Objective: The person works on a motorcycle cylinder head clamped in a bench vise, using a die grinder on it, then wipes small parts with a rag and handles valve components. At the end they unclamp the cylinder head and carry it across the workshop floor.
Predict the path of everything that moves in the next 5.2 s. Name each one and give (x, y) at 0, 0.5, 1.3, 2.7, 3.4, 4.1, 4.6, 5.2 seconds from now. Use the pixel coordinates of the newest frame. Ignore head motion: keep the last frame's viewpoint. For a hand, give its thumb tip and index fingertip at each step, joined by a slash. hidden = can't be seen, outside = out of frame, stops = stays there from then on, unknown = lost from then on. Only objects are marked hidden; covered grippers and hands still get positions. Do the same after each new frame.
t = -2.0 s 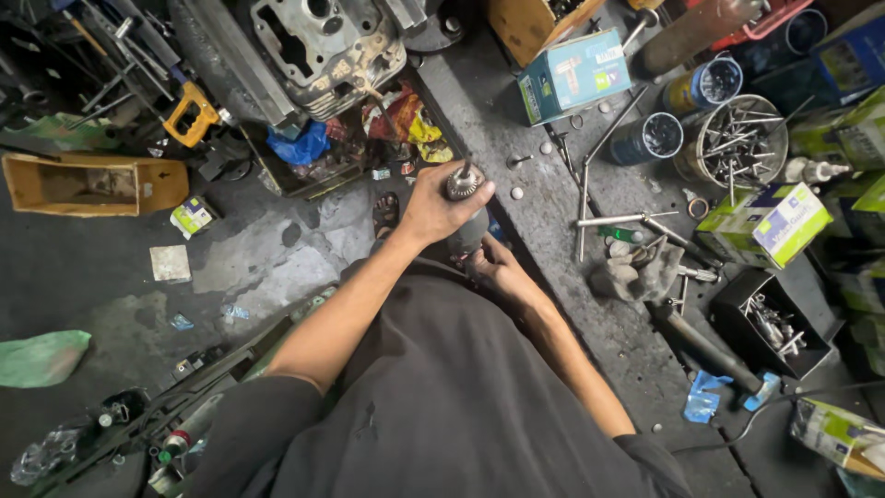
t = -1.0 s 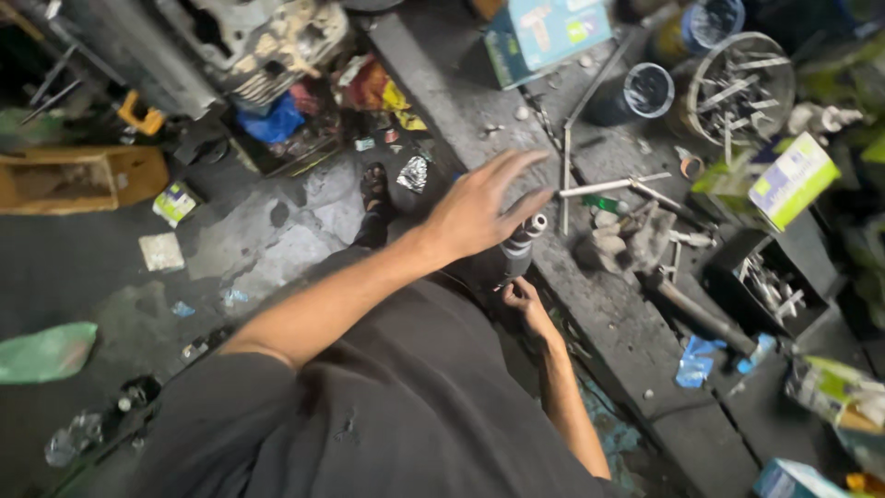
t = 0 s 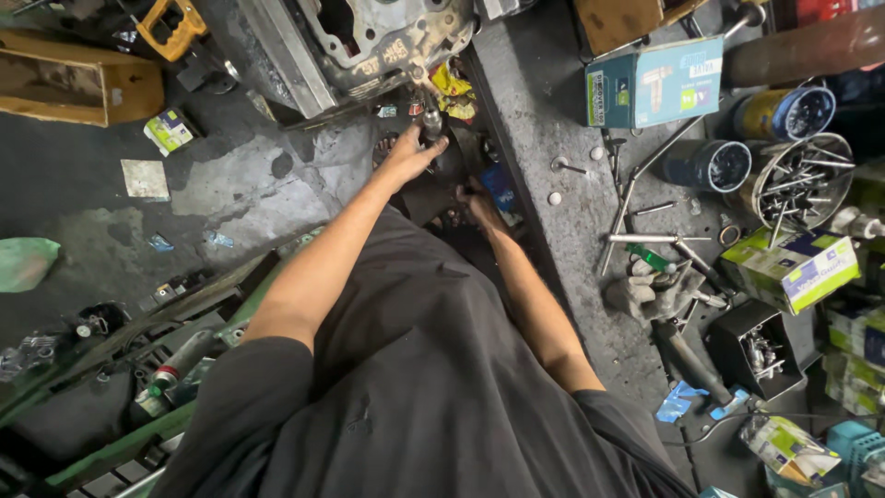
left hand: (465, 129)/(445, 96) (453, 124)/(428, 82) (460, 130)/(436, 94) (454, 105)/(442, 92) (451, 104)/(441, 84) (432, 38)/(445, 47) stops
right hand: (442, 173)/(445, 165) (426, 154)/(452, 136) (430, 166)/(455, 137) (419, 167)/(415, 168) (418, 174)/(427, 151) (421, 183)/(424, 194) (424, 188)/(425, 192) (426, 190)/(427, 189)

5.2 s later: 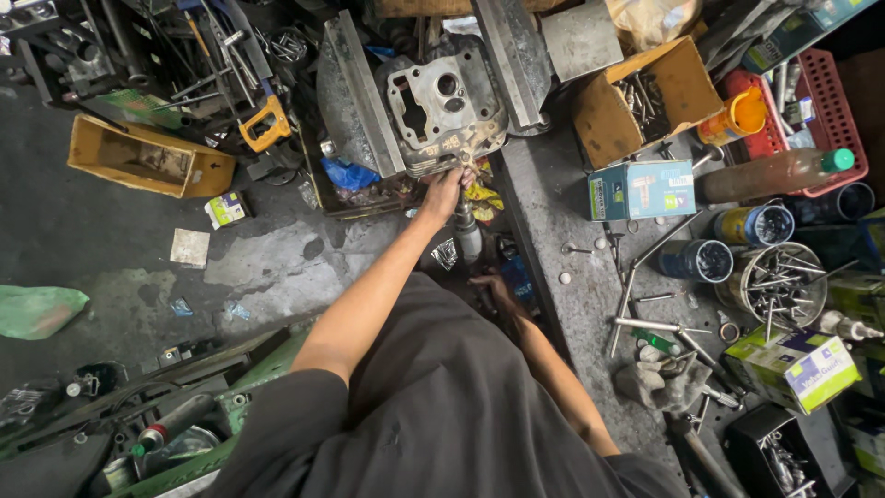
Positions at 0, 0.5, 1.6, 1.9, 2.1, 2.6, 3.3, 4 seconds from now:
left hand: (474, 146)/(483, 153) (472, 155)/(480, 157) (473, 165)/(469, 149) (472, 163)/(468, 144) (470, 164)/(465, 142) (469, 170)/(464, 154) stops
right hand: (453, 265)/(453, 265) (459, 270)/(464, 265) (458, 267)/(468, 259) (454, 267)/(462, 262) (452, 265)/(459, 263) (456, 266)/(465, 260) stops

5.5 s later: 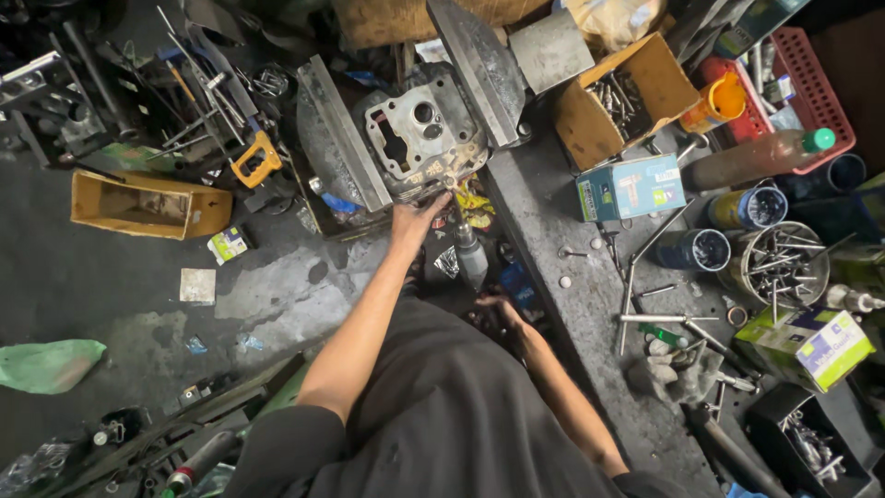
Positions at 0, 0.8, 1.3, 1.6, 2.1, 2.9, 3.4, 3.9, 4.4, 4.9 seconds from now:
left hand: (456, 186)/(442, 170) (459, 206)/(454, 199) (454, 217)/(461, 209) (447, 199)/(456, 186) (455, 184)/(474, 192) (461, 179)/(465, 189) (464, 190)/(463, 187) (467, 202)/(465, 184) (481, 260)/(461, 233) (486, 253)/(477, 237)
right hand: (466, 290)/(467, 279) (472, 290)/(461, 295) (464, 280)/(462, 295) (467, 283)/(460, 289) (491, 292)/(480, 290) (468, 289)/(460, 282) (469, 291)/(468, 289) (470, 290)/(470, 277) (472, 286)/(467, 284) (476, 274)/(471, 280)

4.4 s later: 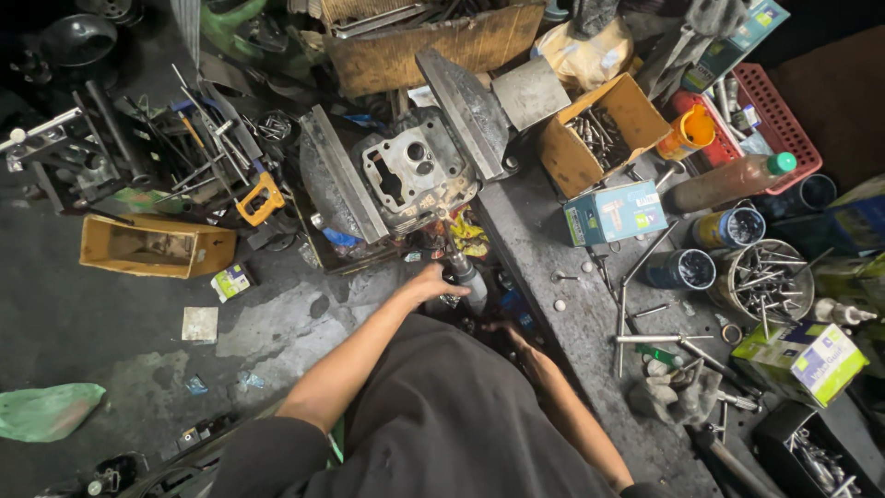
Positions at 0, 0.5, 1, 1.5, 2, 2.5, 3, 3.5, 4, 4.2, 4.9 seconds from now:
right hand: (471, 317)/(467, 315) (475, 305)/(470, 311) (479, 314)/(462, 319) (469, 312)/(463, 319) (467, 311)/(452, 317) (472, 313)/(453, 322) (471, 315)/(461, 326) (472, 315)/(468, 331) (466, 315)/(452, 325) stops

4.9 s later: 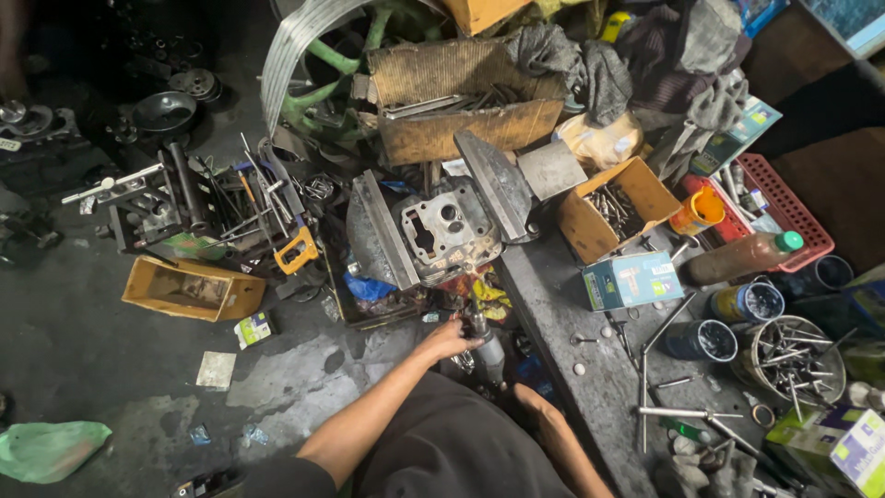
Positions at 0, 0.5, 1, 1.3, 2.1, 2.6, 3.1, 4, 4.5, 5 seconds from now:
grey electric drill (die grinder): (488, 356) (486, 353) (492, 356) (492, 356) (490, 359) (489, 359) (491, 357) (493, 357) (497, 371) (598, 422)
left hand: (492, 340)/(482, 324) (490, 339)/(474, 323) (495, 343)/(475, 329) (497, 343)/(474, 323) (473, 278)/(471, 272) (467, 275)/(459, 265) (469, 278)/(459, 267) (489, 313)/(488, 293) (508, 345)/(495, 328) (547, 395)/(557, 382)
right hand: (486, 378)/(474, 385) (483, 377)/(471, 380) (494, 384)/(481, 389) (490, 387)/(483, 386) (485, 391)/(474, 386) (484, 390)/(474, 384) (486, 388)/(477, 382) (491, 390)/(477, 384) (487, 395)/(476, 390) (552, 474)/(560, 466)

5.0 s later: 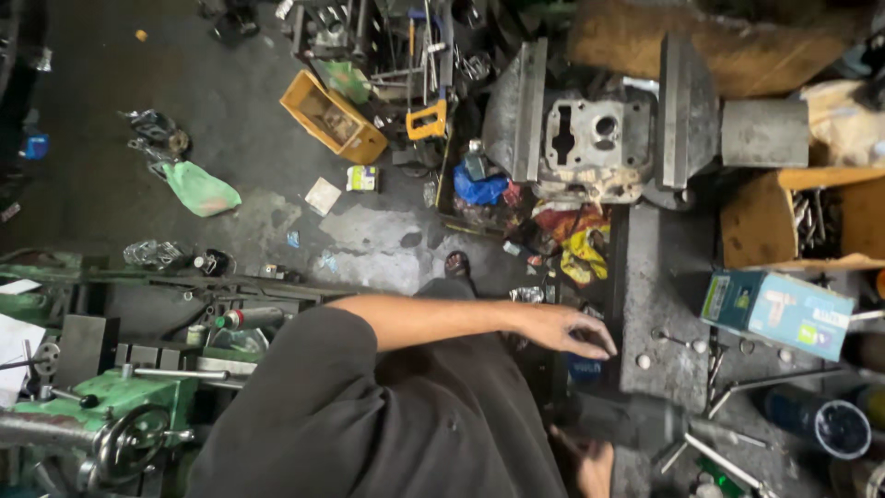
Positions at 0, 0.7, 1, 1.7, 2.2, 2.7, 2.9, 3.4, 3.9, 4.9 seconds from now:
grey electric drill (die grinder): (629, 419) hidden hidden hidden hidden hidden hidden hidden hidden (778, 385)
left hand: (599, 359)/(615, 356) (517, 282)/(525, 283) (478, 236)/(486, 239) unknown
right hand: (555, 430)/(566, 430) (635, 358)/(663, 351) (605, 290)/(643, 283) (596, 232)/(593, 230) (556, 231)/(559, 231) (560, 236)/(569, 235) (556, 247)/(564, 247) (569, 253)/(557, 251) (564, 232)/(552, 229) (573, 228)/(560, 221)

